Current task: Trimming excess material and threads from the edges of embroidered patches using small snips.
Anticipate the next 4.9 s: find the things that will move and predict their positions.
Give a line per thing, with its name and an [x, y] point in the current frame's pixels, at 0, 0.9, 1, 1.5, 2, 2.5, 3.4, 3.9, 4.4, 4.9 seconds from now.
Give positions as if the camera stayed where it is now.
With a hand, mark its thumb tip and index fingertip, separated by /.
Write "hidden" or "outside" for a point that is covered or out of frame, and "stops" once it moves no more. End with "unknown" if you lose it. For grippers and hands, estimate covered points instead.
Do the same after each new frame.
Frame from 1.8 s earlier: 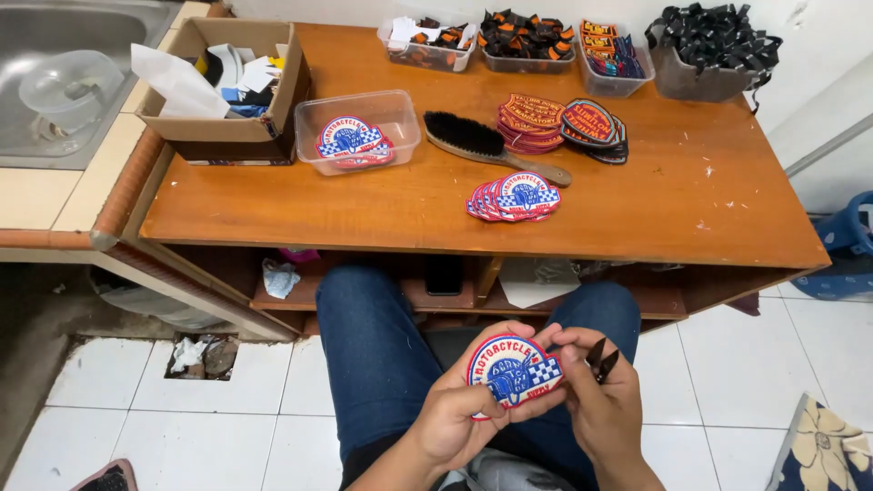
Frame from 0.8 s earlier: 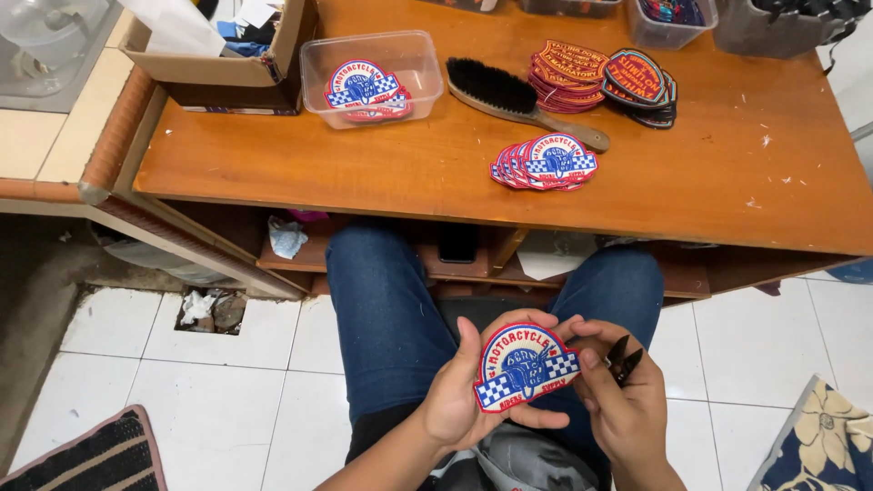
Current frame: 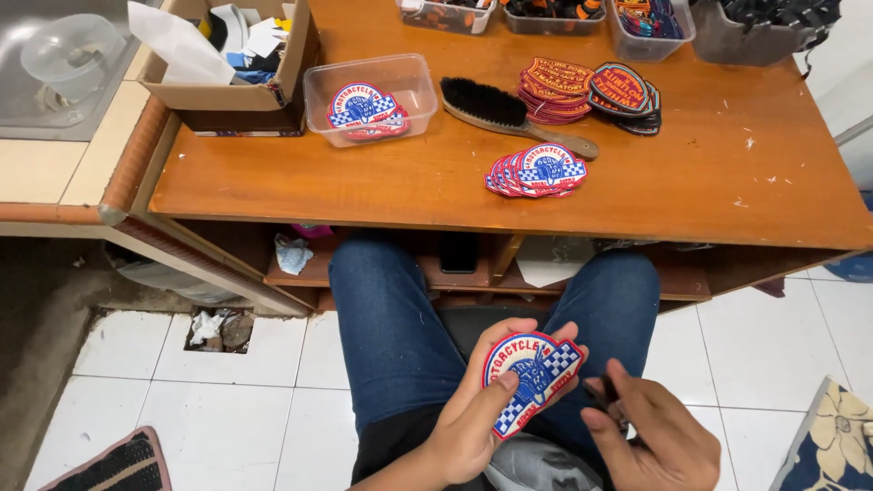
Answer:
small black thread snips: [610, 406] [556, 377] [557, 377] [554, 378] [551, 378] [545, 378] stops
left hand: [514, 374]/[538, 332] [527, 392]/[535, 346] [527, 395]/[534, 346] [524, 393]/[533, 346] [528, 394]/[540, 348] [529, 398]/[537, 348] [523, 393]/[532, 348] stops
right hand: [583, 406]/[613, 369] [554, 389]/[563, 353] [554, 388]/[564, 352] [553, 392]/[562, 354] [548, 391]/[558, 355] stops

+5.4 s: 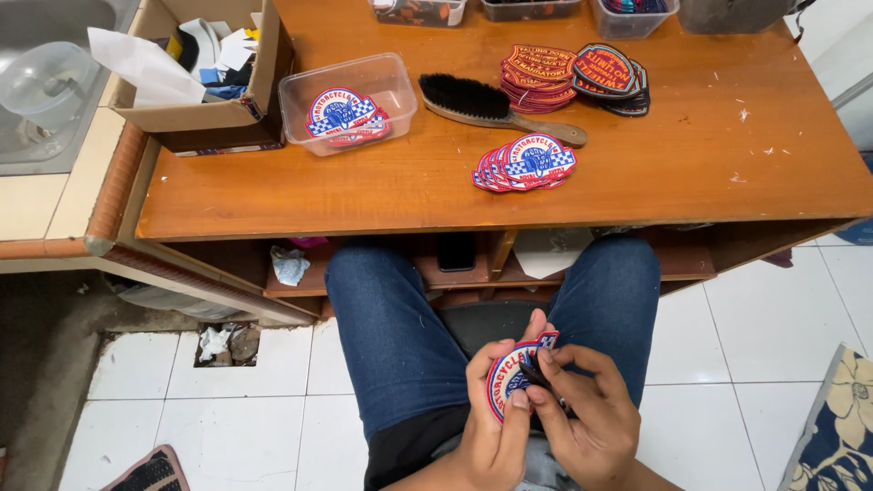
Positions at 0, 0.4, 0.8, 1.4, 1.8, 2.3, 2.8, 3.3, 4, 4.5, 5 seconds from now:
red, white and blue motorcycle patch: [518, 379] [522, 380] [517, 380] [518, 380] [517, 379] [519, 379] [520, 378] [520, 375] [522, 395] [531, 405] [532, 406]
small black thread snips: [535, 370] [552, 358] [533, 365] [535, 366] [532, 369] [532, 366] [529, 373] [529, 367] [566, 373] [568, 388] [562, 388]
left hand: [517, 392]/[517, 349] [517, 392]/[520, 351] [516, 391]/[515, 348] [514, 392]/[517, 351] [515, 392]/[516, 349] [516, 390]/[518, 351] [521, 392]/[518, 349] [521, 389]/[516, 345] [512, 398]/[537, 352] [521, 388]/[559, 369] [524, 395]/[536, 385]
right hand: [536, 387]/[549, 356] [552, 373]/[563, 343] [542, 380]/[548, 350] [544, 377]/[546, 351] [541, 383]/[548, 354] [543, 377]/[547, 353] [536, 391]/[546, 359] [535, 384]/[546, 362] [573, 387]/[572, 353] [583, 399]/[571, 376] [575, 397]/[566, 379]

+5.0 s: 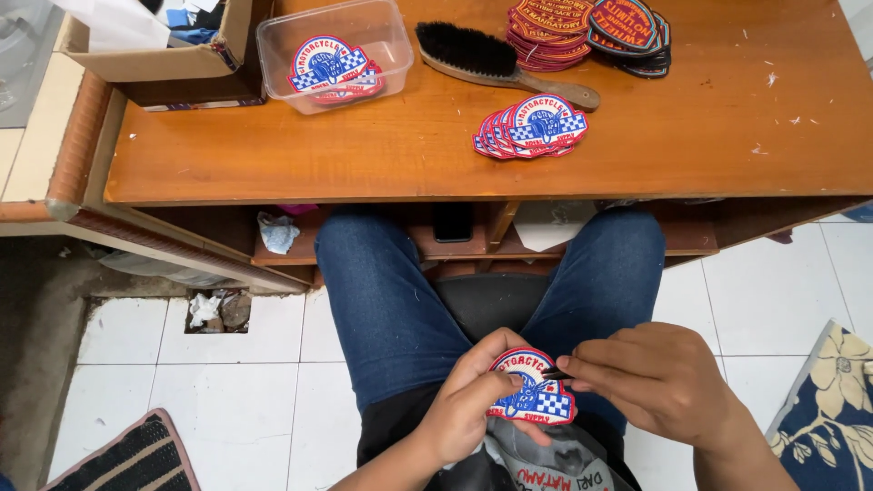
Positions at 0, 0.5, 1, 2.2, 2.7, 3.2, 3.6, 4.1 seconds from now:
red, white and blue motorcycle patch: [527, 389] [518, 337] [479, 195] [423, 130] [431, 116] [431, 114] [430, 117] [433, 122]
small black thread snips: [559, 372] [572, 329] [539, 196] [484, 99] [468, 119] [464, 118] [473, 102] [466, 111]
left hand: [519, 377]/[532, 367] [550, 367]/[561, 349] [506, 203]/[513, 198] [434, 127]/[445, 129] [442, 115]/[453, 130] [442, 112]/[457, 124] [446, 113]/[463, 125] [446, 127]/[448, 146]
right hand: [573, 382]/[564, 364] [582, 335]/[578, 320] [550, 207]/[546, 179] [485, 109]/[482, 86] [475, 133]/[470, 104] [476, 128]/[471, 106] [474, 109]/[478, 91] [474, 122]/[473, 99]

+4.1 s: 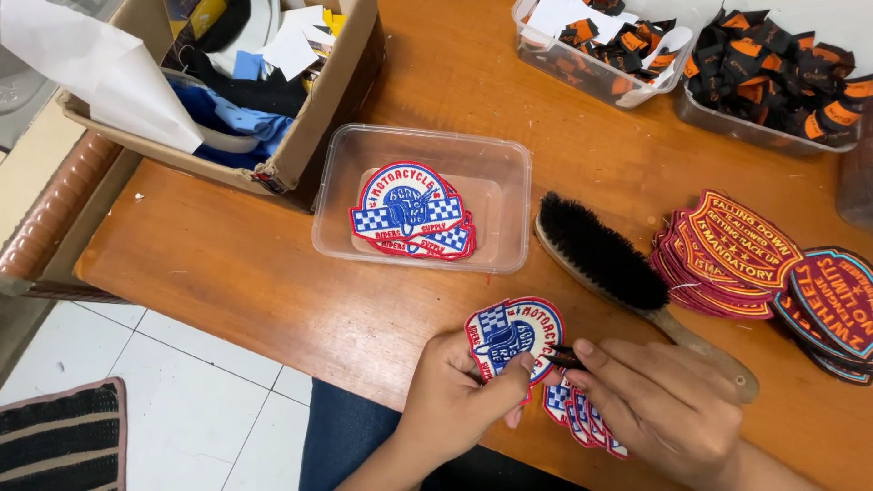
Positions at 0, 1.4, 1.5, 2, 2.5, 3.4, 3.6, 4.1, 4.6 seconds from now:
left hand: [528, 359]/[522, 396] [529, 361]/[518, 399] [531, 360]/[518, 403] [537, 361]/[537, 392] [528, 359]/[500, 400] stops

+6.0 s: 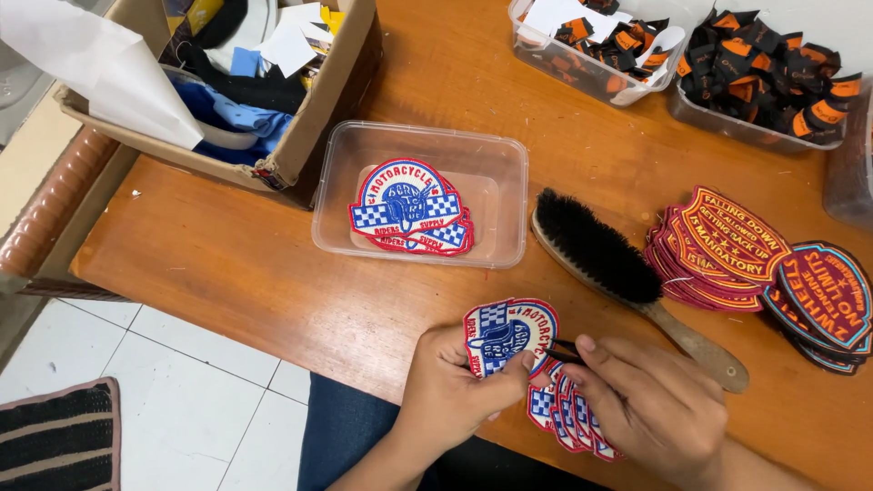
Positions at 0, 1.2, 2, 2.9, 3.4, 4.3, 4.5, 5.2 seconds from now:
left hand: [532, 358]/[501, 392] [530, 358]/[520, 375] [528, 356]/[520, 374] [528, 353]/[504, 388] [526, 351]/[505, 386] [527, 353]/[507, 395] [526, 358]/[526, 376] [515, 368]/[511, 397]

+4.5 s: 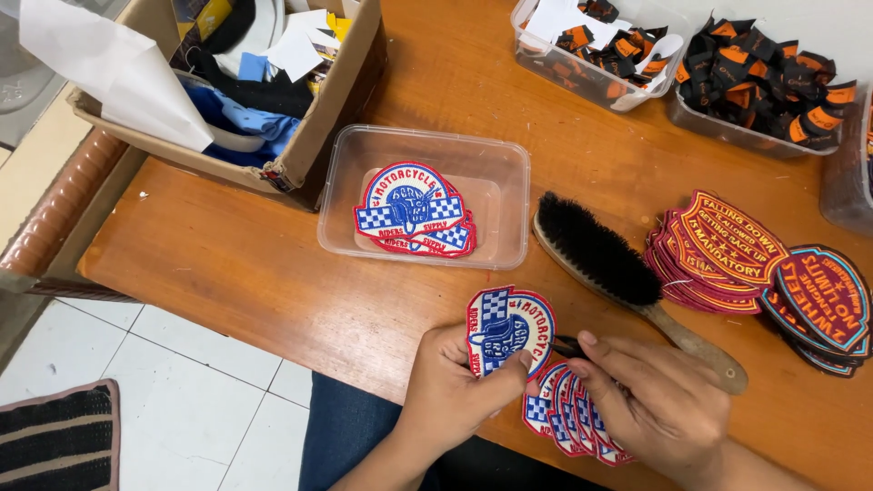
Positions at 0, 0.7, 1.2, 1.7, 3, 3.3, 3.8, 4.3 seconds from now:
red, white and blue motorcycle patch: [509, 337] [506, 348] [508, 360] [513, 366] [509, 358] [511, 357] [509, 349] [509, 346]
small black thread snips: [570, 346] [566, 357] [558, 382] [560, 392] [557, 385] [558, 382] [558, 373] [555, 372]
left hand: [527, 358]/[526, 376] [515, 368]/[511, 396] [511, 393]/[499, 409] [513, 399]/[501, 415] [512, 391]/[505, 403] [506, 390]/[506, 399] [510, 378]/[500, 402] [512, 372]/[503, 396]
right hand: [571, 358]/[586, 344] [568, 371]/[583, 350] [558, 402]/[570, 379] [567, 406]/[572, 385] [567, 405]/[565, 378] [567, 403]/[569, 379] [567, 393]/[571, 366] [567, 389]/[570, 371]

